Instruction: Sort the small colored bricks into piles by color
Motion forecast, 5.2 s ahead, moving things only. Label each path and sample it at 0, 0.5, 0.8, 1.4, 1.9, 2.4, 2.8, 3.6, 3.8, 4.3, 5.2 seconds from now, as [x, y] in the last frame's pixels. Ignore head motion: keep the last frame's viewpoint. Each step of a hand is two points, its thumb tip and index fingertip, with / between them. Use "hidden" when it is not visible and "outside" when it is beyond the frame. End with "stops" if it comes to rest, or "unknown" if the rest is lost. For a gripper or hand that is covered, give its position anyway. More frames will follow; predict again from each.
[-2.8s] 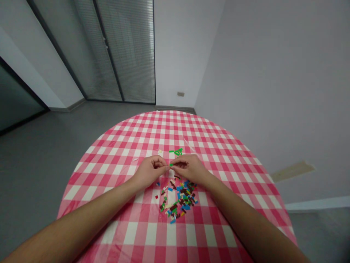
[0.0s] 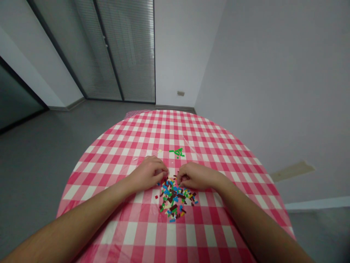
small green brick: hidden hidden hidden hidden hidden hidden [173, 197] [188, 160] [185, 156] [182, 155] [182, 155]
left hand: [165, 172]/[168, 175] [166, 182]/[179, 180] [160, 174]/[167, 178] [155, 180]/[157, 183] [168, 196]/[169, 198] [163, 191]/[162, 197] [162, 191]/[161, 195] [165, 201]/[168, 201] [165, 198]/[168, 200] [155, 182]/[160, 187] [152, 180]/[160, 184]
right hand: [184, 181]/[178, 185] [185, 158]/[183, 160] [179, 179]/[172, 182] [186, 156]/[183, 158] [178, 177]/[172, 178] [178, 193]/[173, 198] [178, 196]/[177, 201] [191, 162]/[189, 161] [188, 156]/[186, 158] [171, 183]/[167, 185] [169, 194]/[163, 200]

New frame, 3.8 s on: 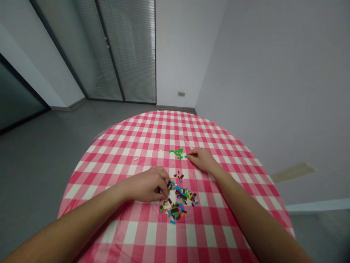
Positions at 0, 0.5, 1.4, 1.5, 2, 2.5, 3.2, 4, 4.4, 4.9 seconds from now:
left hand: [166, 198]/[168, 200] [156, 182]/[160, 187] [152, 180]/[161, 184] [153, 180]/[161, 185] [162, 186]/[163, 190] [162, 188]/[162, 195] [167, 176]/[166, 180] [168, 173]/[170, 175] [171, 191]/[177, 188] [169, 188]/[172, 190]
right hand: [189, 156]/[186, 158] [171, 183]/[168, 186] [170, 194]/[164, 200] [171, 194]/[165, 200] [170, 181]/[167, 185] [192, 157]/[190, 160] [182, 160]/[177, 158] [184, 158]/[182, 161] [182, 163]/[180, 168] [176, 188]/[174, 190]

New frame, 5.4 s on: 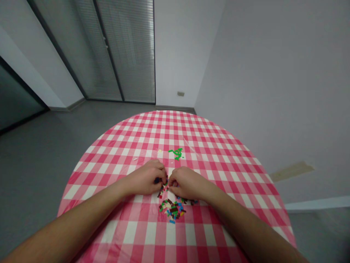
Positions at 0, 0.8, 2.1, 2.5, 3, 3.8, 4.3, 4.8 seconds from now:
left hand: [162, 183]/[165, 187] [171, 186]/[170, 186] [169, 171]/[169, 176] [167, 171]/[168, 170] [167, 173]/[168, 176] [160, 190]/[166, 198] [164, 192]/[162, 198] [164, 192]/[165, 199]
right hand: [173, 186]/[173, 192] [188, 158]/[183, 157] [175, 170]/[172, 171] [171, 172]/[169, 172] [188, 154]/[187, 156] [181, 205]/[179, 210] [180, 199]/[178, 203] [183, 195]/[177, 197]

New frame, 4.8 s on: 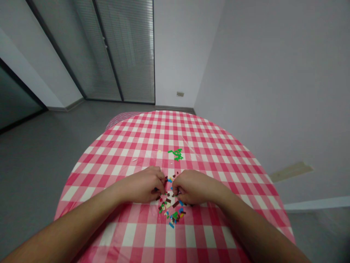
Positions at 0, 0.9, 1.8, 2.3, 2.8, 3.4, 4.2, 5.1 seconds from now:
small green brick: [175, 195] [172, 189] [183, 157] hidden hidden hidden hidden hidden
small green brick: hidden hidden hidden [166, 168] [169, 165] [183, 158] hidden hidden
left hand: [163, 193]/[164, 200] [159, 177]/[163, 179] [162, 174]/[163, 175] [166, 171]/[158, 167] [163, 173]/[162, 171] [168, 196]/[167, 198] [167, 164]/[166, 168] [159, 206]/[158, 213]
right hand: [183, 196]/[177, 198] [180, 192]/[180, 197] [186, 156]/[183, 158] [170, 168]/[167, 169] [173, 165]/[170, 170] [185, 159]/[185, 162] [169, 166]/[167, 165] [184, 159]/[182, 161]

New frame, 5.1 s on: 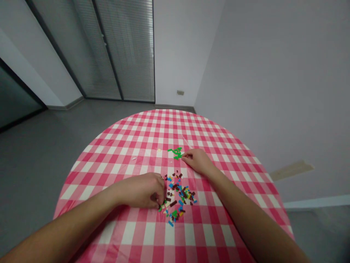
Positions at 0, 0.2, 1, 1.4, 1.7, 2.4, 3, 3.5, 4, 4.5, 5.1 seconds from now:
small green brick: hidden hidden hidden [168, 169] [167, 169] [186, 158] [183, 155] hidden hidden hidden hidden
small green brick: hidden hidden hidden hidden hidden hidden hidden [169, 174] [168, 168] [189, 154] [183, 154]
left hand: [159, 205]/[158, 212] [160, 211]/[157, 210] [170, 205]/[168, 208] [168, 172]/[167, 174] [168, 169]/[162, 167] [166, 199]/[162, 202] [167, 196]/[162, 202] [169, 173]/[169, 177] [168, 166]/[167, 175] [162, 188]/[160, 188] [157, 188]/[159, 190]
right hand: [183, 158]/[182, 159] [181, 155]/[181, 157] [181, 156]/[178, 156] [171, 168]/[168, 169] [168, 171]/[165, 170] [188, 158]/[186, 160] [187, 157]/[187, 159] [182, 159]/[179, 160] [170, 169]/[167, 169] [191, 156]/[188, 156] [186, 155]/[182, 154]

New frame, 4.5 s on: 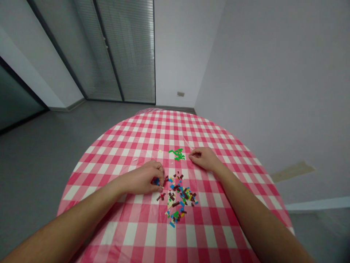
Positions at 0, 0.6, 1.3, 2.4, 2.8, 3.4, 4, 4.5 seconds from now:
left hand: [163, 189]/[162, 189] [159, 189]/[160, 191] [169, 165]/[167, 169] [166, 158]/[166, 167] [172, 177]/[174, 180] [164, 189]/[180, 190] [170, 195]/[183, 194] [167, 186]/[175, 190]
right hand: [192, 157]/[189, 158] [186, 156]/[183, 156] [171, 166]/[167, 166] [185, 157]/[186, 162] [182, 172]/[178, 175] [185, 185]/[181, 187] [185, 189]/[181, 191] [182, 188]/[178, 189]

